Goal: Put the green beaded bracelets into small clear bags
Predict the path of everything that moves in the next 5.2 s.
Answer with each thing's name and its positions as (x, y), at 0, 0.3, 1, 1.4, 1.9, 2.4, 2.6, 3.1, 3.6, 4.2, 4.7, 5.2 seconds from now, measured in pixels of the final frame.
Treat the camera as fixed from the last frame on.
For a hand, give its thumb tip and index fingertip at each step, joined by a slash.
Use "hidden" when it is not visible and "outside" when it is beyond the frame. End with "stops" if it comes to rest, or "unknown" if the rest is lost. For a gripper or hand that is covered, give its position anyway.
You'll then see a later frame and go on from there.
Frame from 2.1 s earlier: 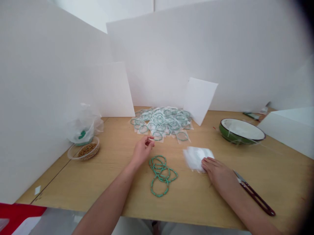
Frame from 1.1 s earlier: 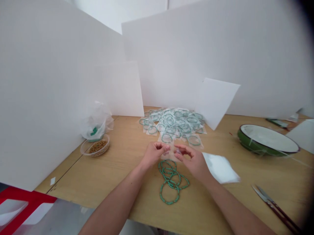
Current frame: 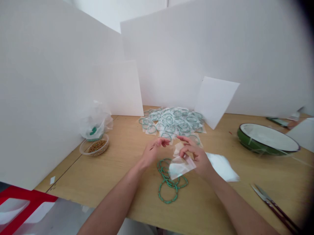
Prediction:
small clear plastic bag: (181, 166) (178, 162) (167, 146) (171, 149) (172, 149) (174, 150) (175, 150) (175, 154) (174, 148) (175, 151) (174, 153) (175, 154)
green beaded bracelet: hidden hidden (174, 168) (183, 142) (179, 144) (179, 148) (179, 148) (177, 153) (174, 148) (175, 152) (174, 153) (175, 155)
left hand: (164, 142)/(171, 145) (175, 160)/(174, 161) (166, 144)/(163, 144) (173, 151)/(169, 150) (172, 149)/(170, 148) (175, 151)/(174, 150) (172, 147)/(171, 146) (173, 149)/(175, 148) (166, 142)/(168, 142) (170, 145)/(169, 147) (170, 145)/(169, 147) (171, 146)/(172, 149)
right hand: (181, 154)/(181, 158) (180, 153)/(178, 153) (172, 168)/(173, 169) (189, 145)/(191, 143) (186, 146)/(186, 145) (184, 149)/(182, 148) (186, 148)/(183, 148) (181, 151)/(178, 149) (183, 148)/(185, 137) (184, 149)/(185, 140) (180, 151)/(177, 145) (183, 149)/(180, 143)

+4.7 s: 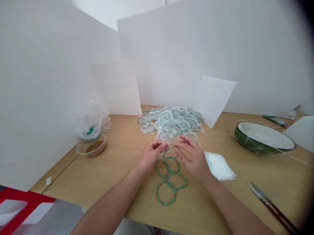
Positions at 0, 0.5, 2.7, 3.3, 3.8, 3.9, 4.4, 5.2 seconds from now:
left hand: (167, 144)/(166, 146) (168, 145)/(170, 149) (160, 140)/(161, 143) (167, 143)/(167, 143) (165, 145)/(163, 144) stops
right hand: (178, 150)/(174, 144) (180, 148)/(177, 142) (211, 179)/(209, 171) (179, 147)/(178, 148) (180, 146)/(181, 147) (180, 146)/(181, 148) (181, 147)/(181, 147) (181, 147)/(181, 150)

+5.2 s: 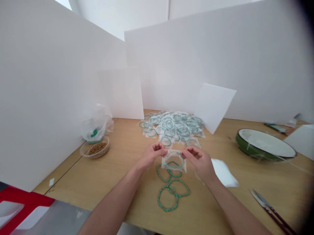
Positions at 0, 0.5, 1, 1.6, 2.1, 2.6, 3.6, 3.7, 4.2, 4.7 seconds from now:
small clear plastic bag: (174, 161) (172, 157) (171, 158) (172, 162) (176, 142) stops
green beaded bracelet: (174, 161) (172, 158) (171, 159) (172, 162) (176, 142) stops
small clear plastic bag: hidden hidden hidden hidden hidden (211, 170) (182, 158) (181, 160) (168, 152) (171, 153)
green beaded bracelet: (175, 170) (175, 170) (175, 170) (175, 170) (175, 170) (175, 170) (175, 170) (175, 170) (175, 169) (182, 146)
left hand: (167, 152)/(164, 152) (165, 145)/(162, 142) (173, 154)/(168, 145) (170, 150)/(169, 147) (159, 138)/(156, 138) (161, 140)/(159, 138) (179, 170)/(178, 147) (175, 162)/(179, 151) (167, 148)/(166, 149) (171, 152)/(169, 153)
right hand: (184, 152)/(183, 155) (180, 153)/(186, 154) (176, 156)/(179, 149) (178, 159)/(180, 159) (185, 150)/(183, 147) (216, 177)/(213, 178) (179, 151)/(181, 153) (178, 153)/(179, 156) (178, 164)/(177, 164) (191, 147)/(191, 148)

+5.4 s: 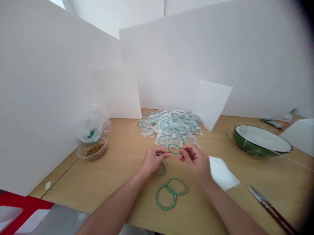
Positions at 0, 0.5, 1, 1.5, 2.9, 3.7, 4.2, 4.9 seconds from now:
green beaded bracelet: (175, 149) (171, 151) (172, 150) (178, 147) (175, 154) (172, 151) (173, 157) (173, 160)
left hand: (172, 154)/(170, 154) (172, 154)/(172, 156) (169, 150)/(174, 150) (169, 149)/(175, 150) (170, 150)/(175, 150) (166, 145)/(172, 147) (168, 148)/(167, 152) (167, 147)/(168, 147)
right hand: (182, 151)/(183, 150) (179, 153)/(178, 153) (180, 153)/(178, 149) (187, 150)/(182, 145) (181, 154)/(173, 151) (181, 151)/(179, 147) (178, 154)/(175, 150) (177, 154)/(175, 156)

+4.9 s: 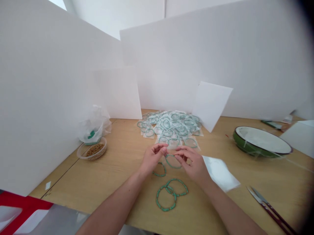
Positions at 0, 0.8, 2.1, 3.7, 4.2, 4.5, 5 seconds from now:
small clear plastic bag: (172, 159) (175, 161) (174, 165) (167, 149) (172, 153) (175, 159) (176, 161)
green beaded bracelet: (173, 161) (176, 162) (174, 168) (167, 150) (172, 155) (175, 159) (177, 161)
left hand: (167, 148)/(168, 148) (174, 156)/(175, 157) (174, 158)/(177, 158) (157, 141)/(158, 139) (163, 145)/(163, 142) (168, 150)/(166, 149) (166, 151)/(165, 150)
right hand: (177, 155)/(175, 157) (177, 155)/(174, 151) (178, 155)/(176, 156) (246, 132)/(244, 134) (180, 149)/(179, 149) (182, 151)/(181, 152) (183, 151)/(184, 152)

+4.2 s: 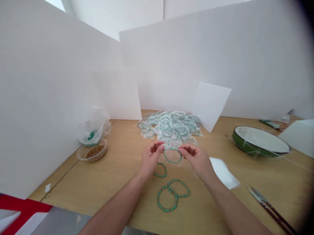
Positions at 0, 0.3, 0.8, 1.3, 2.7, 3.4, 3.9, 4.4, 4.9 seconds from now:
small clear plastic bag: (173, 154) (176, 159) (177, 162) (178, 164) (166, 160) (160, 152) (153, 141) (147, 131) (147, 131)
green beaded bracelet: (173, 155) (176, 160) (178, 161) (178, 164) (167, 160) (160, 152) (153, 141) (147, 131) (147, 131)
small clear plastic bag: hidden hidden hidden hidden hidden (205, 168) (210, 169) (196, 163) (179, 157)
left hand: (163, 145)/(163, 143) (168, 150)/(167, 149) (166, 152)/(165, 151) (164, 155)/(166, 155) (167, 154)/(165, 150) (159, 158)/(157, 146) unknown
right hand: (180, 149)/(179, 150) (182, 152)/(182, 153) (184, 152)/(184, 152) (188, 151)/(185, 154) (182, 159)/(182, 152) (211, 168)/(211, 169) (215, 169)/(216, 170) unknown

